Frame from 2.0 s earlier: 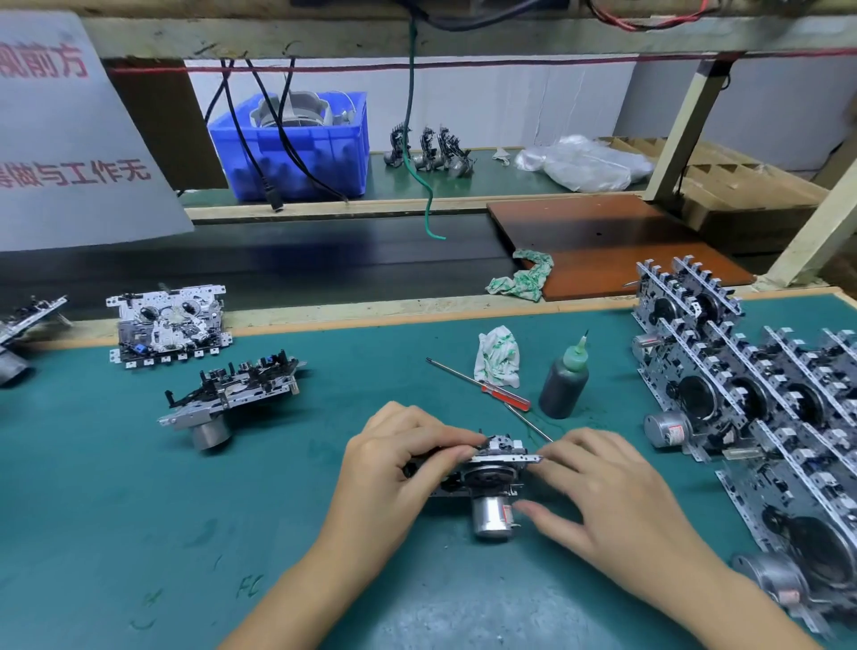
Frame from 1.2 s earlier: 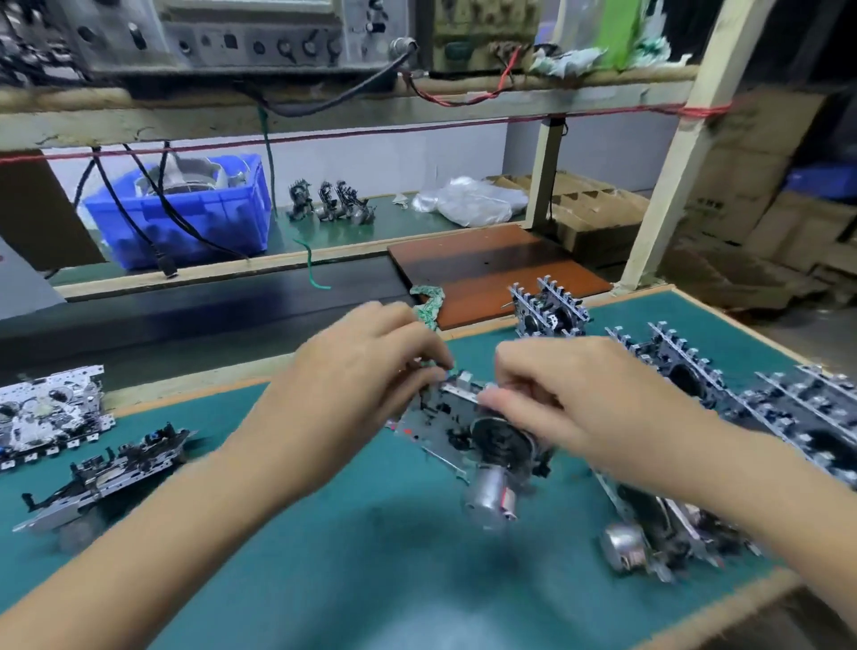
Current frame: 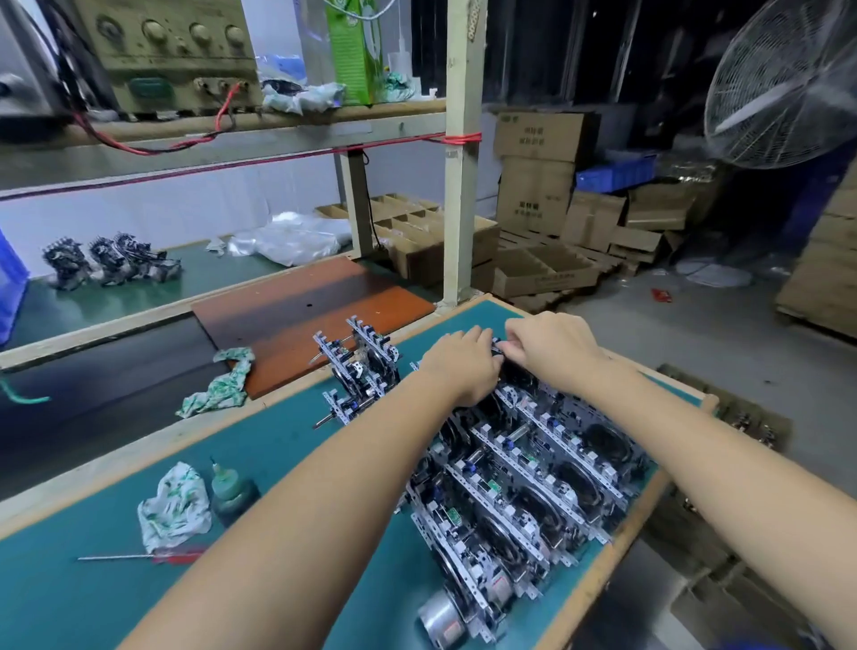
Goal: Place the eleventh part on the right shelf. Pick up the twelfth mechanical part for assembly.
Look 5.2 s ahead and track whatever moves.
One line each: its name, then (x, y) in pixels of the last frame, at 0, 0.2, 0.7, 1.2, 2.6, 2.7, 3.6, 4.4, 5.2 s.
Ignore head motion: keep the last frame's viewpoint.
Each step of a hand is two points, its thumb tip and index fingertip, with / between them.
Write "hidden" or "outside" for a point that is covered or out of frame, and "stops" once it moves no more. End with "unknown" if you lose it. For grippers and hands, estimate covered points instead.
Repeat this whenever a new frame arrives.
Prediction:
left hand: (496, 348)/(481, 329) (504, 355)/(497, 329) (496, 341)/(486, 327) outside outside outside outside outside outside
right hand: (495, 333)/(516, 341) (504, 336)/(528, 352) (492, 332)/(497, 315) outside (122, 591)/(134, 587) (125, 586)/(136, 585) (107, 566)/(120, 566) outside/(52, 634) outside

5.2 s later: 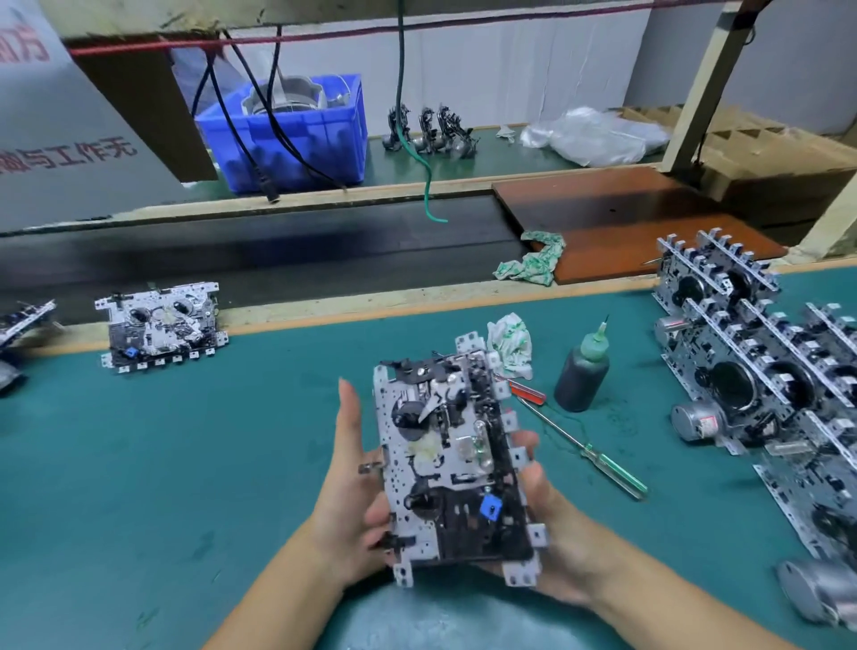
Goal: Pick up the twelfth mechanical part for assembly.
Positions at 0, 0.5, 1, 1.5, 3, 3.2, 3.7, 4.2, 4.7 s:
metal cassette mechanism with motor: (451, 462) (406, 444) (421, 452) (422, 453) (429, 456) (429, 456) (422, 452) (412, 497) (461, 487)
green-handled screwdriver: (587, 453) (587, 453) (526, 407) (517, 420) (585, 524) (589, 524) (560, 466) (532, 430) (532, 430)
left hand: (364, 388)/(439, 423) (372, 376)/(467, 397) (369, 385)/(463, 413) (384, 389)/(462, 412) (388, 388)/(463, 417) (393, 389)/(462, 417) (361, 384)/(462, 416) (378, 382)/(474, 455) (447, 570)/(382, 538)
right hand: (496, 483)/(382, 474) (432, 439)/(425, 459) (513, 410)/(524, 406) (486, 411)/(496, 433) (456, 450)/(514, 519) (458, 449)/(538, 527) (490, 402)/(506, 467) (486, 498)/(472, 449) (509, 551)/(542, 514)

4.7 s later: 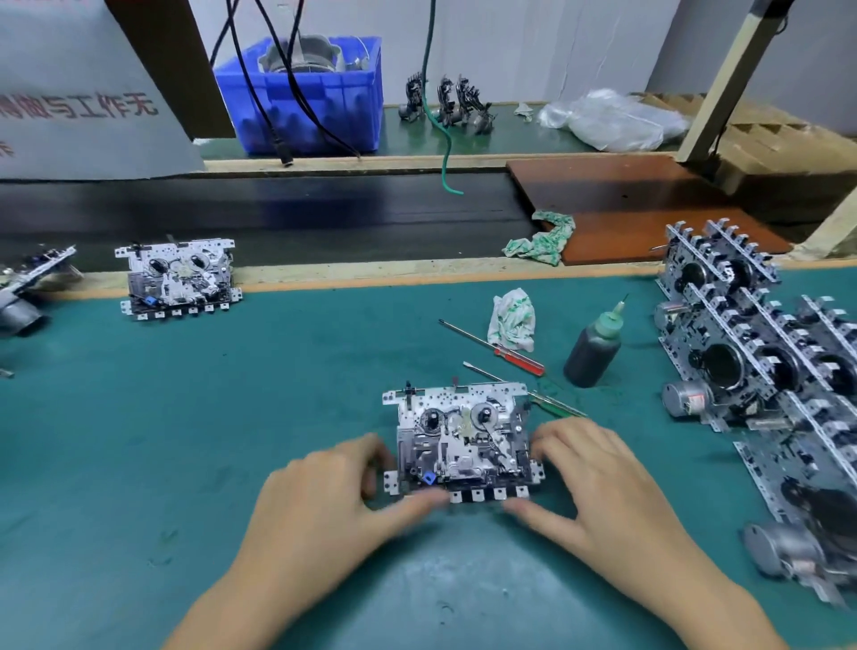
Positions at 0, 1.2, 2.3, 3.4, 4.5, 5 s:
metal cassette mechanism with motor: (462, 440) (460, 452) (460, 448) (464, 451) (455, 365) (456, 366)
dark squeeze bottle with green nozzle: (595, 348) (595, 348) (595, 348) (595, 348) (579, 336) (575, 358)
left hand: (448, 503)/(386, 481) (451, 549)/(370, 522) (439, 529)/(365, 515) (469, 544)/(387, 525) (468, 419)/(414, 402) (467, 415)/(408, 404)
right hand: (503, 497)/(534, 471) (476, 505)/(538, 483) (492, 491)/(533, 478) (488, 506)/(537, 478) (562, 335)/(571, 329) (567, 335)/(570, 357)

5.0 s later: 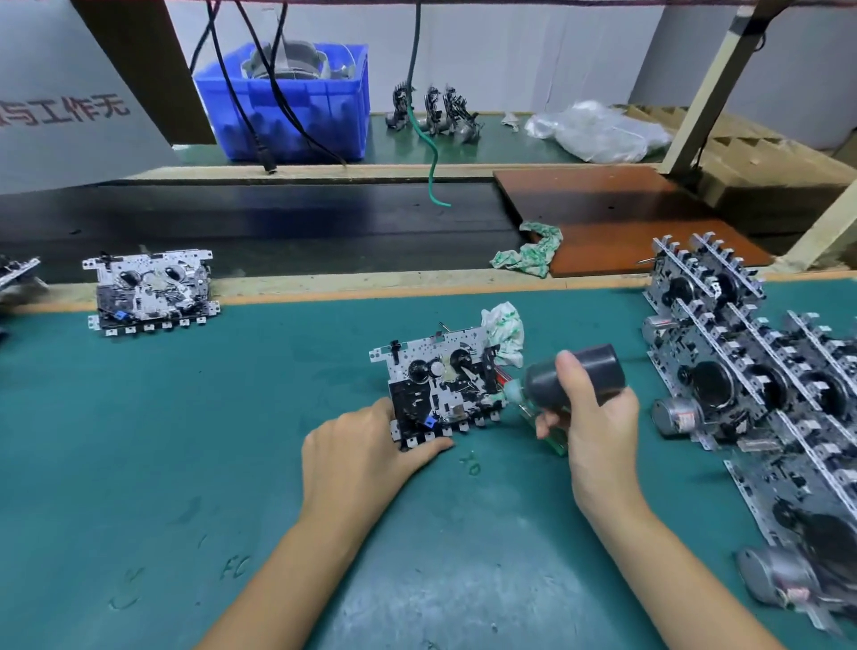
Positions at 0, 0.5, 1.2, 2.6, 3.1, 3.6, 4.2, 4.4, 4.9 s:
metal cassette mechanism with motor: (442, 385) (440, 384) (440, 384) (427, 377) (423, 377) (428, 428) (439, 431) stops
dark squeeze bottle with green nozzle: (565, 379) (549, 386) (555, 387) (581, 366) stops
left hand: (453, 438)/(392, 424) (453, 436)/(394, 425) (454, 435)/(397, 425) (443, 419)/(378, 441) (433, 415)/(340, 439) (370, 373)/(325, 449) (430, 403)/(446, 375) (434, 408)/(453, 391) (435, 404)/(453, 392)
right hand: (556, 356)/(560, 377) (534, 369)/(538, 385) (537, 370)/(540, 381) (552, 363)/(599, 334) (491, 393)/(487, 367) (488, 405)/(494, 403) (448, 440)/(453, 399) stops

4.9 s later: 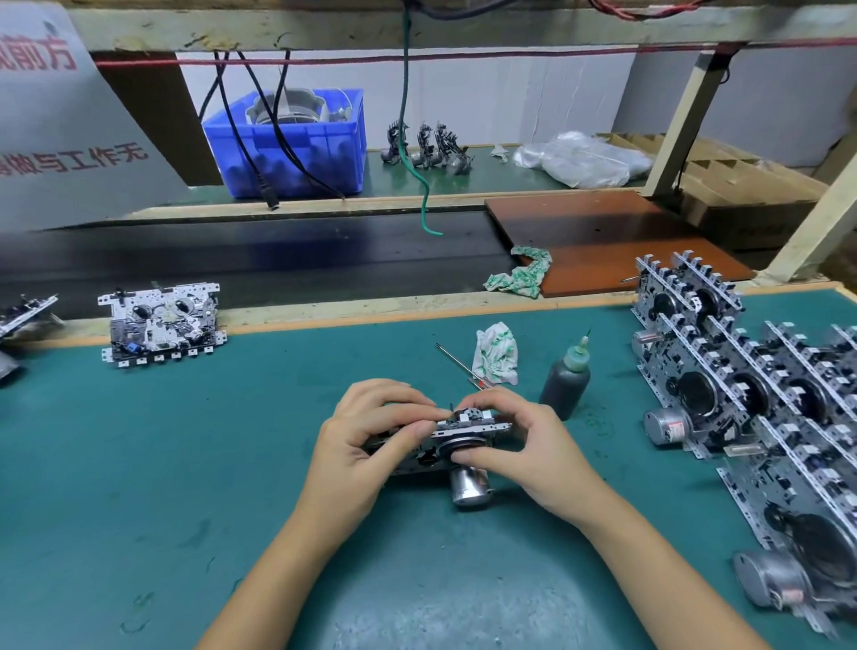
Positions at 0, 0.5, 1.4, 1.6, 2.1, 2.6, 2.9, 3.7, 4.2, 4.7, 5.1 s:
metal cassette mechanism with motor: (442, 444) (440, 443) (442, 445) (441, 445) (440, 445) (443, 443) (442, 443) (438, 449) (636, 407) outside (819, 275)
left hand: (432, 419)/(449, 407) (431, 417)/(449, 402) (435, 424)/(450, 411) (429, 422)/(450, 414) (432, 419)/(453, 408) (431, 417)/(451, 402) (433, 419)/(451, 403) (413, 421)/(410, 415) (633, 338)/(608, 337) outside (801, 228)/(809, 213)
right hand: (448, 456)/(453, 416) (483, 444)/(502, 449) (451, 454)/(456, 416) (452, 455)/(451, 417) (453, 457)/(449, 418) (477, 450)/(494, 444) (481, 451)/(489, 446) (432, 427)/(468, 404) (654, 375)/(725, 384) outside (835, 237)/(854, 250)

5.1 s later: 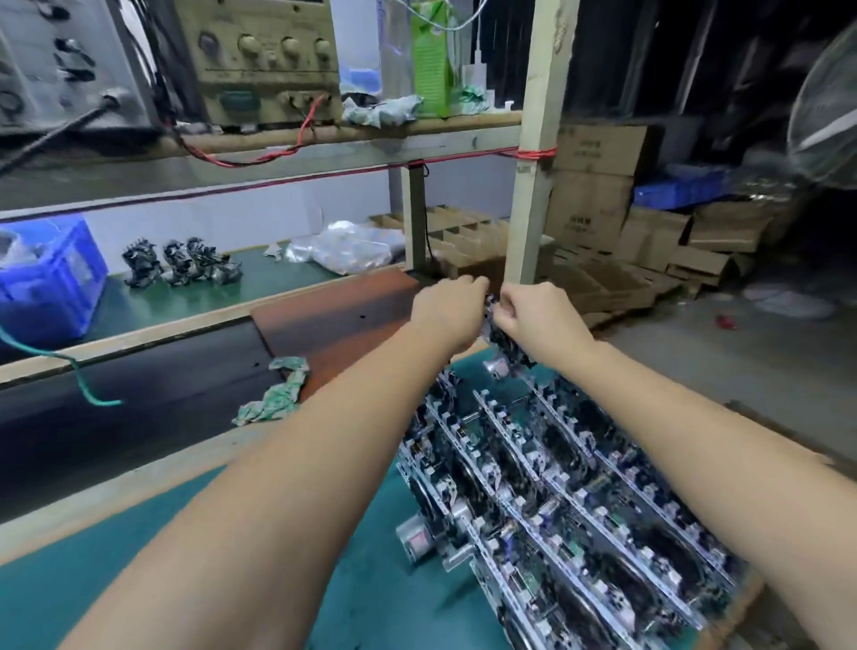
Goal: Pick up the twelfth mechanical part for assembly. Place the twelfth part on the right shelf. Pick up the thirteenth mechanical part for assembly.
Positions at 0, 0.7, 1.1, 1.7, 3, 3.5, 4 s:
metal cassette mechanism with motor: (501, 335) (462, 361) (470, 362) stops
left hand: (473, 301)/(478, 285) (458, 343)/(453, 328) (224, 603)/(230, 592) outside outside outside outside
right hand: (495, 305)/(509, 313) (456, 344)/(479, 328) outside/(233, 634) outside outside outside outside

